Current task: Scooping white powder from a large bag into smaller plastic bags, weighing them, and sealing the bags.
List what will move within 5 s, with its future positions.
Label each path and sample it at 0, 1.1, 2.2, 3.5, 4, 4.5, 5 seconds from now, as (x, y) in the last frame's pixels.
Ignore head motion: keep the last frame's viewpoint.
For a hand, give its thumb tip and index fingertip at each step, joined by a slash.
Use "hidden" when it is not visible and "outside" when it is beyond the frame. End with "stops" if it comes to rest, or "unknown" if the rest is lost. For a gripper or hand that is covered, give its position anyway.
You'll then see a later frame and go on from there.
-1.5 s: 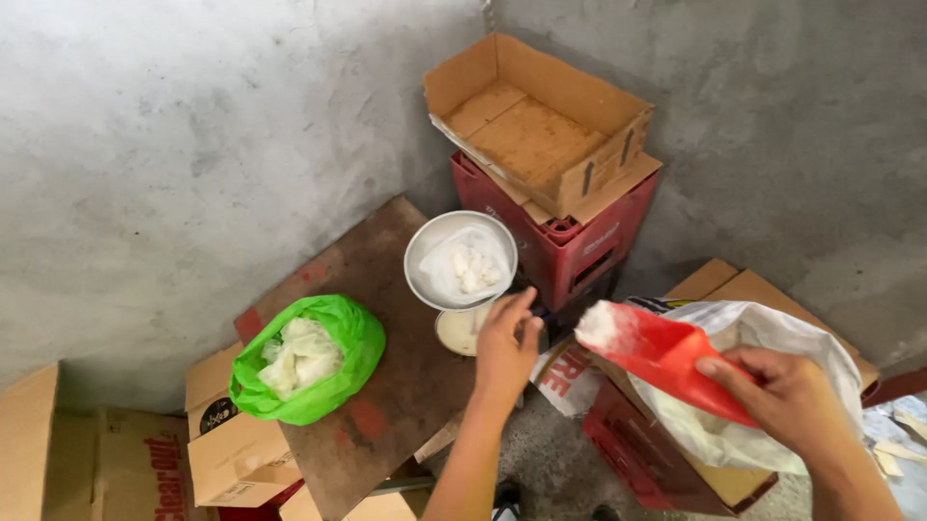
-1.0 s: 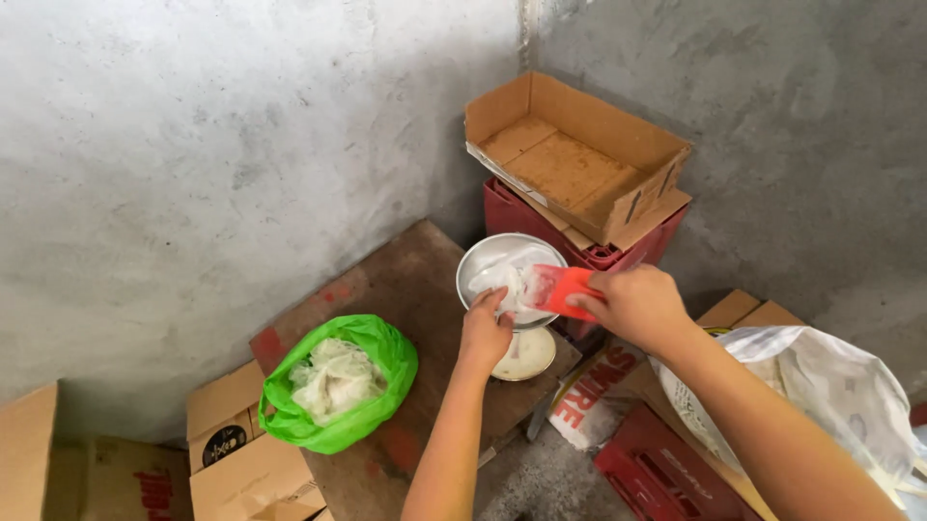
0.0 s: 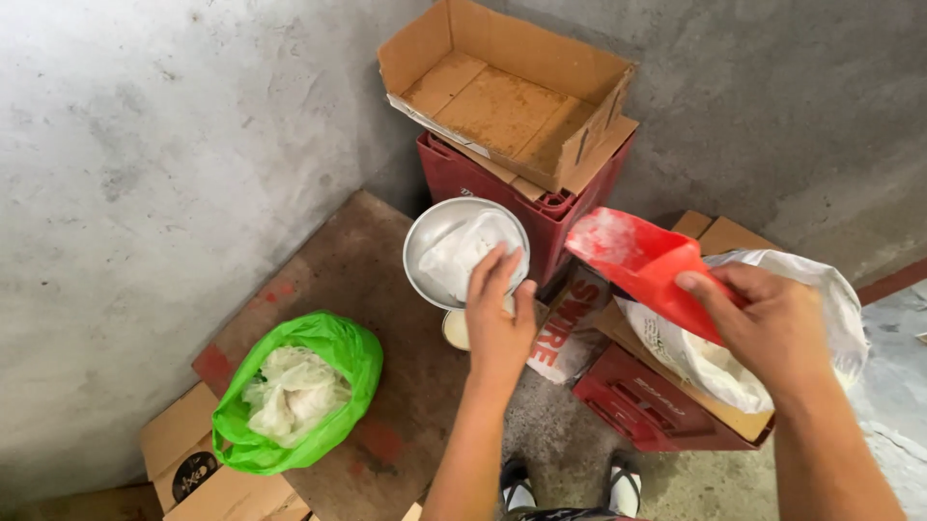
red plastic scoop: (649, 268) (766, 335) (760, 325) (814, 349) (564, 264) (533, 276) (764, 333)
left hand: (526, 282)/(517, 250) (706, 340)/(696, 306) (712, 342)/(699, 310) (684, 309)/(676, 280) (490, 289)/(470, 262) (479, 288)/(457, 255) (671, 361)/(654, 316)
right hand: (688, 281)/(705, 275) (768, 344)/(780, 346) (753, 335)/(774, 342) (864, 359)/(851, 363) (562, 281)/(586, 271) (557, 289)/(586, 292) (803, 332)/(816, 341)

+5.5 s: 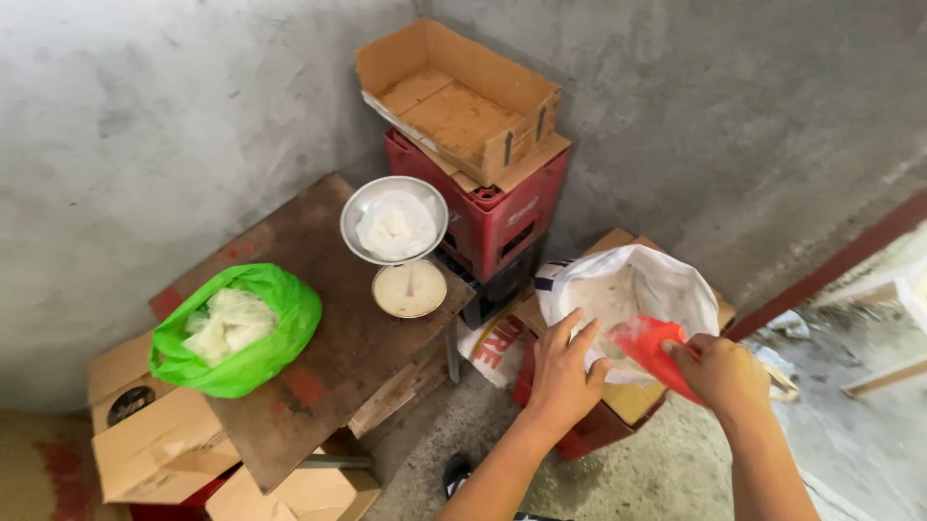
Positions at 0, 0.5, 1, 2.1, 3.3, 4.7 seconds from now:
red plastic scoop: (656, 352) (649, 329) stops
small clear plastic bag of white powder: (397, 224) (397, 224) (406, 229) (425, 194) (414, 221) (413, 219)
left hand: (605, 366)/(596, 322) (421, 290)/(407, 249) (367, 223)/(369, 212) (388, 131)/(350, 104) (418, 203)/(421, 208) (417, 208)/(416, 207)
right hand: (666, 350)/(689, 358) (520, 265)/(521, 248) (444, 197)/(432, 195) (410, 159)/(410, 160) (434, 176)/(433, 191) (415, 189)/(407, 188)

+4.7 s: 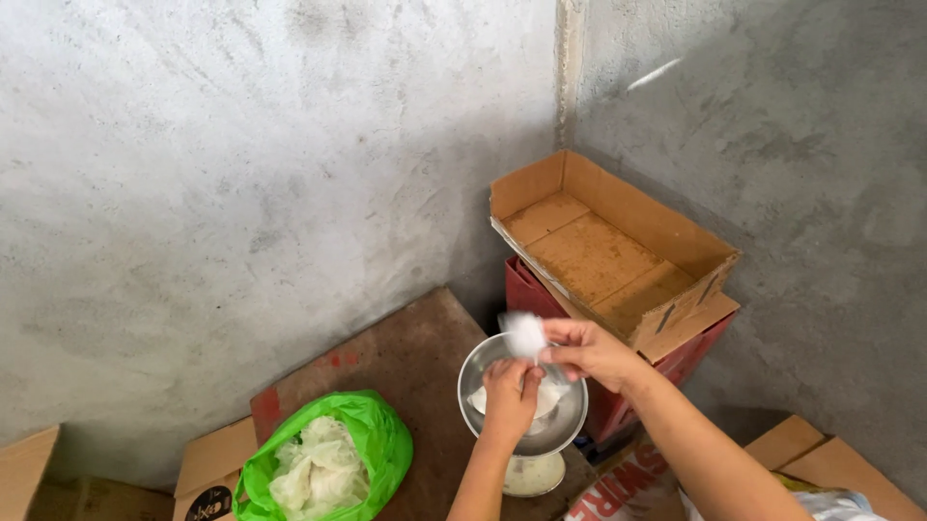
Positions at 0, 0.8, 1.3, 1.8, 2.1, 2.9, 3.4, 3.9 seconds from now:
small clear plastic bag of white powder: (530, 385) (555, 356) (532, 390) (531, 389) (538, 382) (533, 393) (530, 393) (538, 371)
left hand: (537, 372)/(536, 370) (536, 347)/(545, 343) (528, 364)/(527, 360) (516, 365)/(520, 351) (522, 362)/(527, 360) (527, 371)/(524, 369) (520, 358)/(523, 362) (529, 367)/(524, 366)
right hand: (540, 355)/(530, 348) (565, 437)/(545, 434) (573, 326)/(562, 326) (546, 336)/(537, 342) (548, 373)/(554, 350) (537, 372)/(539, 366) (530, 368)/(536, 363) (540, 342)/(541, 344)

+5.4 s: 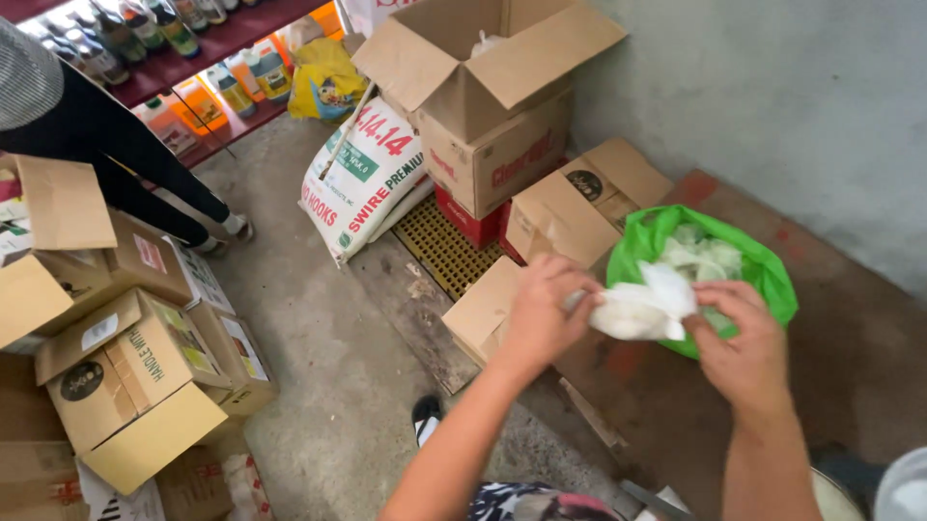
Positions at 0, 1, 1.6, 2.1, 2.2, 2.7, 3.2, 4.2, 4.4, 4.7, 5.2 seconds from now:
small clear plastic bag of white powder: (640, 308) (444, 121) (446, 49) (466, 104) (466, 109) (446, 97) (446, 97) hidden hidden hidden hidden
left hand: (597, 302)/(594, 296) (415, 113)/(412, 106) (426, 42)/(427, 39) (456, 111)/(463, 104) (460, 111)/(467, 111) (450, 69)/(459, 60) (439, 104)/(455, 94) (419, 422)/(439, 432) (508, 429)/(533, 436) (628, 443)/(660, 454) (764, 402)/(786, 399)
right hand: (688, 316)/(693, 299) (478, 129)/(480, 122) (457, 55)/(469, 56) (467, 101)/(476, 103) (465, 110)/(473, 110) (455, 83)/(472, 76) (449, 134)/(477, 138) (424, 440)/(447, 483) (506, 446)/(534, 487) (626, 463)/(660, 487) (769, 416)/(798, 411)

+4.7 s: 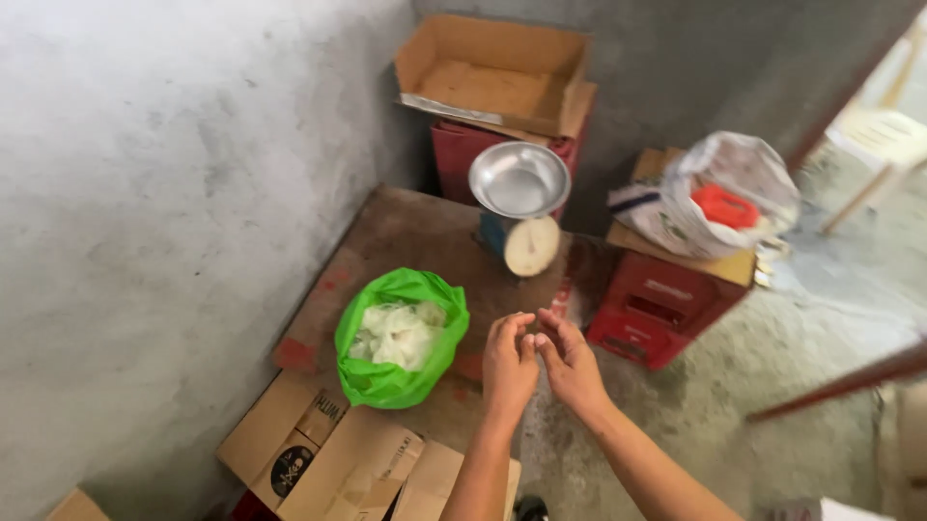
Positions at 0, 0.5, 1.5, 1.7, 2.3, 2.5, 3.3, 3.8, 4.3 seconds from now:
small empty clear plastic bag: hidden hidden (389, 272) (410, 259) (539, 236) (584, 244) (657, 279) (650, 287) (678, 275)
left hand: (529, 337)/(528, 313) (453, 261)/(447, 250) (368, 242)/(362, 234) (394, 225)/(386, 218) (501, 234)/(500, 235) (561, 239)/(563, 235) (617, 268)/(619, 271) (611, 280)/(616, 280) (649, 279)/(649, 266)
right hand: (540, 335)/(542, 310) (459, 258)/(449, 244) (411, 255)/(396, 239) (408, 255)/(405, 252) (566, 224)/(558, 229) (594, 230)/(584, 229) (687, 256)/(678, 263) (686, 281)/(683, 270) (719, 272)/(700, 252)

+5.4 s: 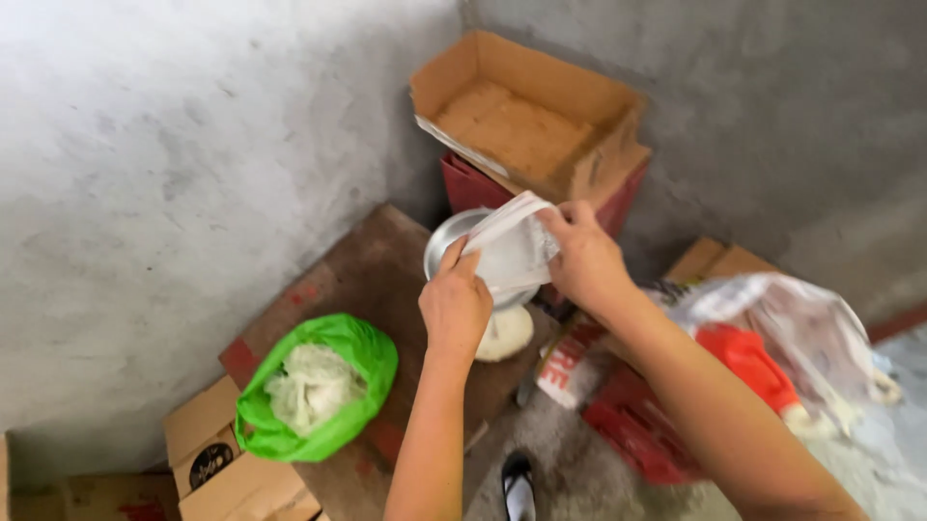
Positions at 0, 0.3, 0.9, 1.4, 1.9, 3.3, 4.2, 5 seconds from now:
red plastic scoop: (749, 368) (749, 368) (749, 368) (747, 369) (762, 405) (721, 374) (748, 374) (701, 337)
small empty clear plastic bag: (511, 246) (492, 270) (486, 277) (486, 277) (486, 277) (486, 277) (486, 277) (502, 276)
left hand: (474, 276)/(484, 252) (466, 299)/(464, 275) (482, 296)/(478, 264) (708, 336)/(694, 299) (700, 337)/(689, 322) (689, 336)/(685, 325) (696, 339)/(684, 324) (490, 292)/(497, 273)
right hand: (560, 256)/(540, 214) (539, 269)/(503, 243) (527, 284)/(495, 254) (769, 387)/(783, 362) (769, 400)/(781, 390) (734, 383)/(753, 391) (763, 383)/(783, 392) (745, 355)/(756, 343)

